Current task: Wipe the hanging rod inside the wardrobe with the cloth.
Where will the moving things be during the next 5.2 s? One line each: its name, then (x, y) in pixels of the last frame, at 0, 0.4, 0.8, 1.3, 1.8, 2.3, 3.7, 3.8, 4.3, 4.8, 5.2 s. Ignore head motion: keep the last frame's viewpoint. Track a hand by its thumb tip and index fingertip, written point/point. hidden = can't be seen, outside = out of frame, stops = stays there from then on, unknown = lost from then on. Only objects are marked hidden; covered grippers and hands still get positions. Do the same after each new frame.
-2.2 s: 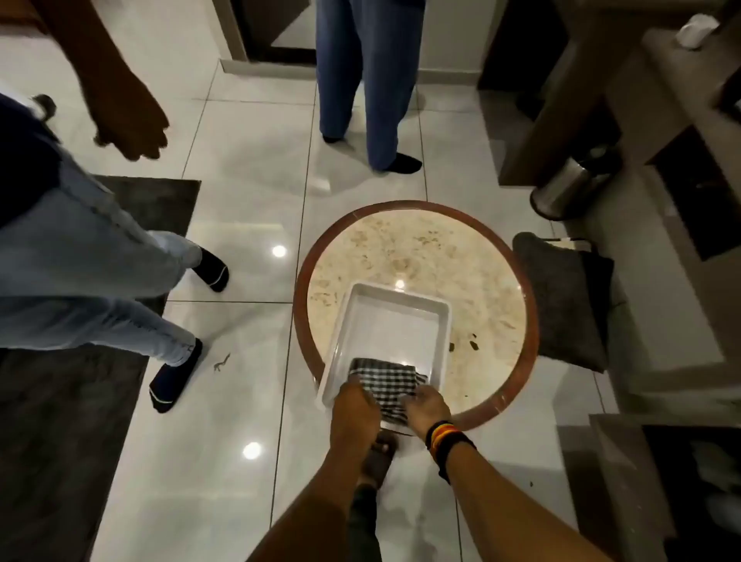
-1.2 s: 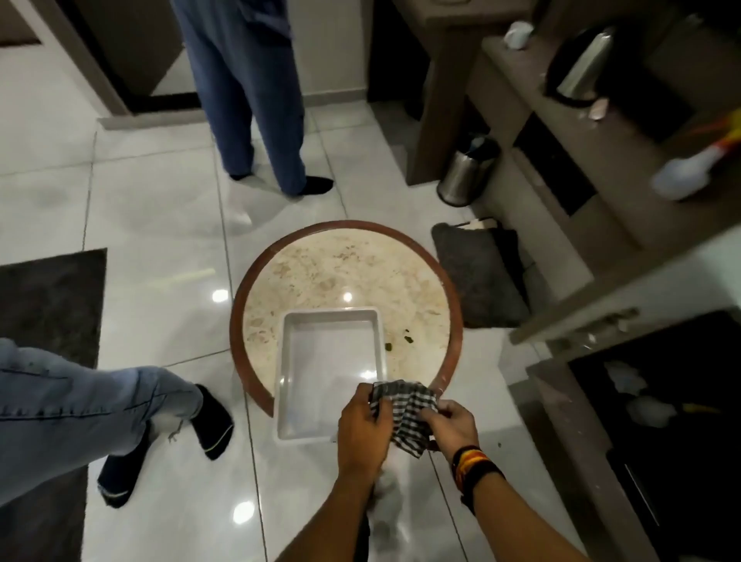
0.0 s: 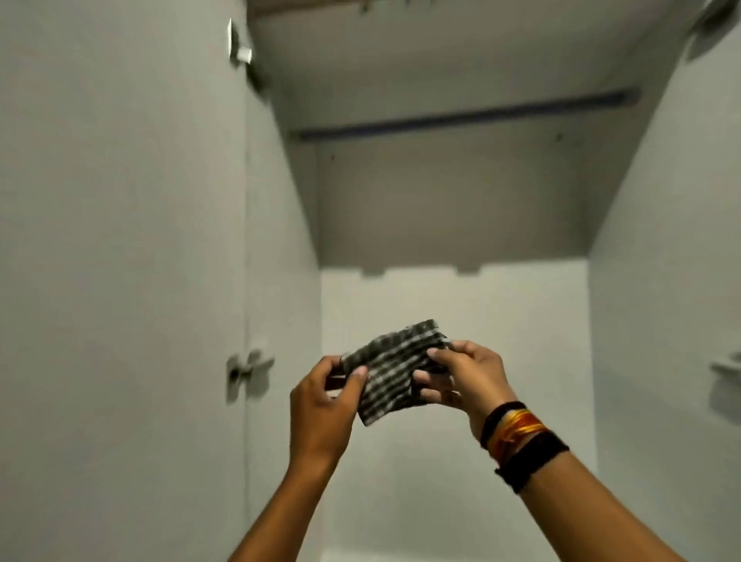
black and white checkered cloth: (394, 369) (471, 193) (575, 123) (600, 101) (596, 109) (437, 127) (330, 142) (347, 141) (482, 126) (456, 131) (596, 111)
left hand: (361, 371)/(360, 375) (414, 223)/(414, 214) (427, 173)/(423, 136) (436, 150)/(424, 135) (435, 142)/(424, 132) (426, 121)/(434, 97) (328, 154)/(324, 134) (341, 152)/(335, 142) (472, 135)/(469, 120) (439, 147)/(434, 129) (431, 138)/(433, 126)
right hand: (431, 357)/(434, 354) (493, 161)/(496, 152) (591, 90)/(594, 73) (621, 86)/(634, 66) (603, 130)/(624, 108) (435, 135)/(435, 128) (485, 141)/(492, 123) (488, 141)/(494, 124) (506, 123)/(505, 107) (454, 140)/(457, 113) (592, 124)/(605, 101)

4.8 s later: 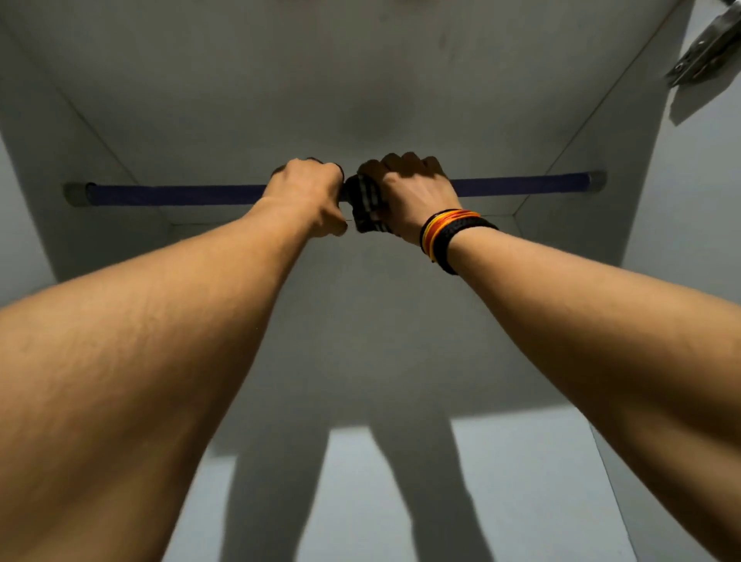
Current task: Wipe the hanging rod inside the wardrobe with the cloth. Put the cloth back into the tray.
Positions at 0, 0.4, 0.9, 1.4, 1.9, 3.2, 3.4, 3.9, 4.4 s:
black and white checkered cloth: (368, 202) (564, 186) (442, 197) (356, 256) (322, 528) hidden hidden hidden hidden
left hand: (343, 224)/(334, 198) (329, 210)/(333, 195) (370, 212)/(355, 191) (321, 189)/(330, 207) (238, 418)/(241, 461) unknown
right hand: (366, 214)/(368, 177) (561, 203)/(573, 173) (448, 183)/(462, 167) (363, 221)/(334, 251) (391, 486)/(384, 488) unknown

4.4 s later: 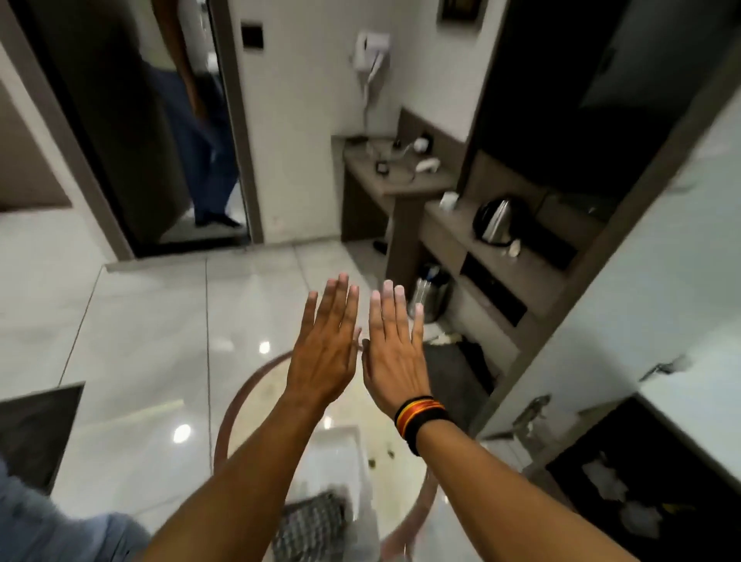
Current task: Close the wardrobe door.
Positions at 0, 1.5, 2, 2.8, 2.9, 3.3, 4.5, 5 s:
brown wooden wardrobe door: (625, 301) (625, 301) (625, 301) (625, 301) (625, 301) (625, 301) (625, 301) outside

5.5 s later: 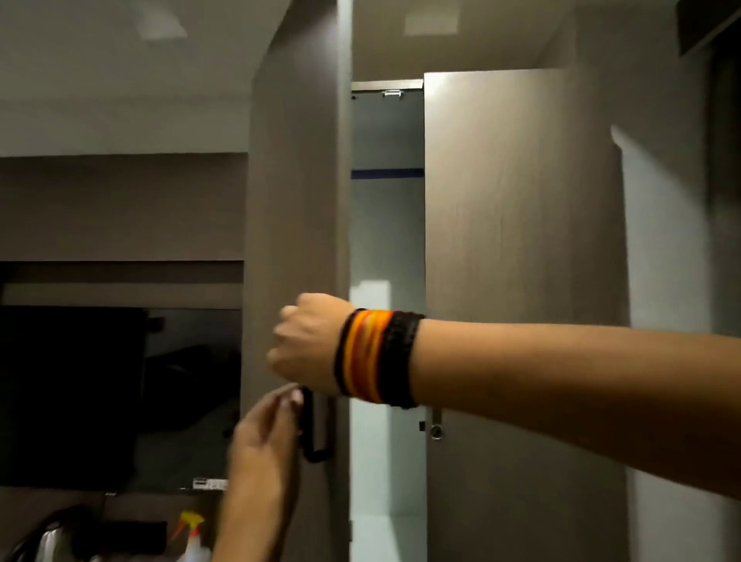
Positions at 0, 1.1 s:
brown wooden wardrobe door: (295, 284) (329, 296)
left hand: (292, 392)/(307, 388) (396, 364)/(399, 363)
right hand: (283, 356)/(283, 359) (412, 333)/(404, 328)

